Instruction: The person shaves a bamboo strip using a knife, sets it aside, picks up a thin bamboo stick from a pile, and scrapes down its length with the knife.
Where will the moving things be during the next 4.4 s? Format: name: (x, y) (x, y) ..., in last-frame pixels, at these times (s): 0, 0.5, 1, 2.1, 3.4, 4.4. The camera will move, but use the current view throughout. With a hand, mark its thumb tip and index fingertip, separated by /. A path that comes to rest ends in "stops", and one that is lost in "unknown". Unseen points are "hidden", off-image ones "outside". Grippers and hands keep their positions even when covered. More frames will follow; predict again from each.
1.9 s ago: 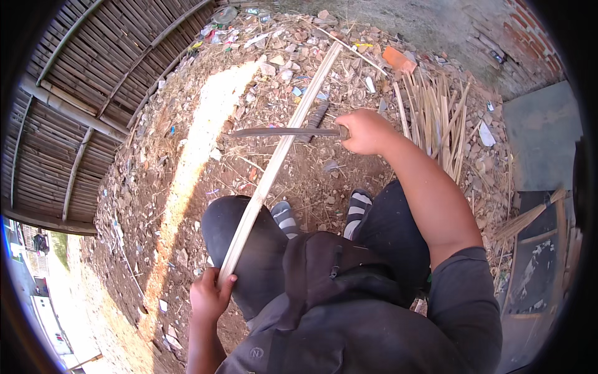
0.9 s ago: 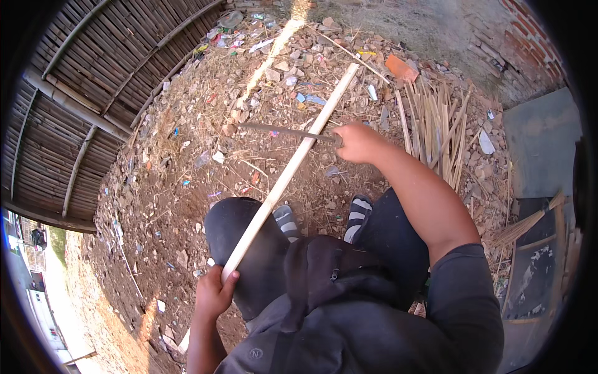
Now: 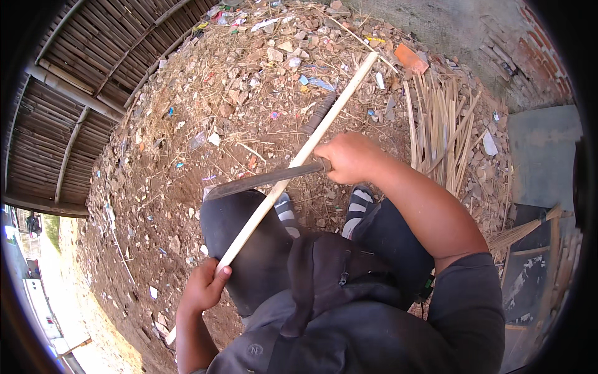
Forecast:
long pale bamboo strip: (291, 172) (277, 153) (283, 158) (284, 157) (289, 163) (290, 159)
long dark-bladed knife: (278, 176) (293, 121) (301, 103) (295, 131) (306, 107) (319, 95)
right hand: (337, 170)/(329, 155) (338, 148)/(340, 138) (349, 129)/(348, 117) (350, 148)/(341, 138) (346, 146)/(343, 130) (359, 125)/(365, 117)

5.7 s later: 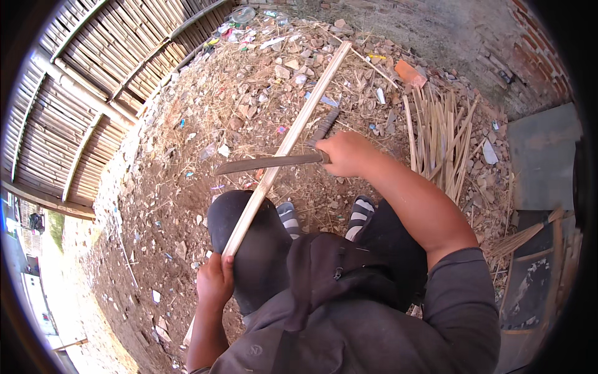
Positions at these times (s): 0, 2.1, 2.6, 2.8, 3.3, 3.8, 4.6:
long pale bamboo strip: (275, 166) (291, 165) (302, 167) (314, 158) (292, 153) (294, 158) (290, 161)
long dark-bladed knife: (280, 161) (374, 69) (361, 63) (338, 70) (303, 121) (290, 142) (293, 133)
left hand: (229, 256)/(221, 266) (228, 257)/(217, 264) (239, 252)/(220, 242) (284, 215)/(263, 191) (286, 207)/(283, 212) (294, 210)/(284, 209) (293, 222)/(284, 213)
right hand: (329, 165)/(330, 158) (365, 109)/(370, 112) (348, 112)/(346, 111) (342, 123)/(342, 120) (343, 153)/(347, 134) (338, 154)/(340, 143) (337, 154)/(336, 144)

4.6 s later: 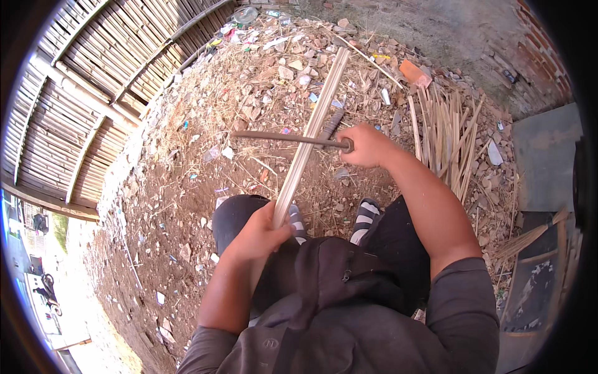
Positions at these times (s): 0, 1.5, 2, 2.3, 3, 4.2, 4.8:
long pale bamboo strip: (296, 168) (317, 168) (311, 164) (318, 165) (322, 162) (324, 163) (306, 170)
long dark-bladed knife: (299, 138) (326, 110) (302, 144) (324, 113) (334, 91) (351, 88) (298, 160)
left hand: (299, 230)/(290, 221) (316, 219)/(306, 212) (310, 220)/(302, 211) (315, 222)/(308, 213) (313, 227)/(307, 217) (316, 221)/(311, 213) (316, 200)/(307, 196)
right hand: (344, 160)/(342, 150) (362, 142)/(360, 129) (351, 156)/(348, 143) (364, 137)/(364, 129) (371, 131)/(369, 113) (379, 130)/(386, 119) (346, 169)/(346, 157)

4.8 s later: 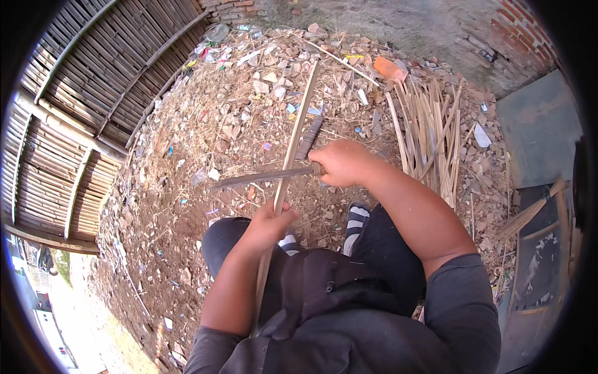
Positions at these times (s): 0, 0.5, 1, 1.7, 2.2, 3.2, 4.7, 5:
long pale bamboo strip: (283, 184) (282, 185) (287, 191) (289, 189) (291, 182) (301, 180) (290, 182) (294, 185)
long dark-bladed knife: (276, 175) (281, 148) (272, 180) (280, 151) (288, 127) (306, 114) (294, 137) (308, 112)
left hand: (297, 212)/(288, 209) (299, 215)/(288, 210) (303, 224)/(290, 219) (303, 228)/(290, 220) (304, 228)/(293, 218) (305, 235)/(295, 226) (287, 248)/(279, 237) (288, 249)/(281, 237)
right hand: (324, 177)/(322, 165) (324, 167)/(320, 156) (323, 180)/(318, 166) (331, 164)/(326, 154) (336, 146)/(332, 133) (350, 138)/(349, 129) (346, 137)/(339, 127) (356, 129)/(356, 123)

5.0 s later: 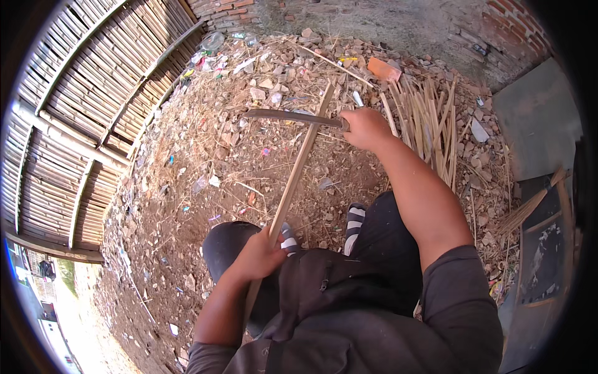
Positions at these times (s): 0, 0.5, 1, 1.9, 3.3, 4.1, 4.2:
long dark-bladed knife: (302, 117) (293, 152) (307, 119) (321, 92) (327, 89) stops
right hand: (350, 131)/(349, 126) (345, 140)/(342, 132) (350, 131)/(351, 119) (358, 122)/(361, 112) (361, 121)/(365, 111) stops

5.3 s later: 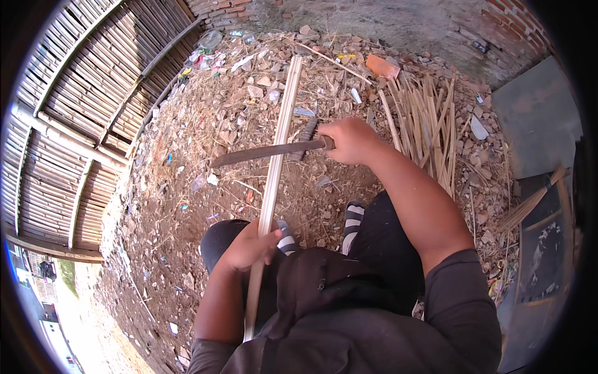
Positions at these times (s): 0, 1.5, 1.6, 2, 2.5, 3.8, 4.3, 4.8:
long pale bamboo strip: (272, 184) (284, 191) (291, 192) (288, 187) (281, 188) (302, 188) (302, 189) (305, 192)
long dark-bladed knife: (278, 150) (278, 147) (285, 160) (286, 155) (281, 146) (347, 54) (354, 54) (347, 63)
left hand: (283, 231)/(278, 239) (291, 236)/(281, 226) (293, 241)/(284, 233) (295, 239)/(285, 230) (284, 250)/(284, 251) (275, 261)/(265, 269) stops
right hand: (329, 150)/(327, 142) (328, 144)/(327, 135) (328, 150)/(327, 141) (333, 144)/(335, 136) (334, 140)/(333, 131) (349, 108)/(353, 104) (360, 103)/(363, 103) (373, 98)/(380, 93)

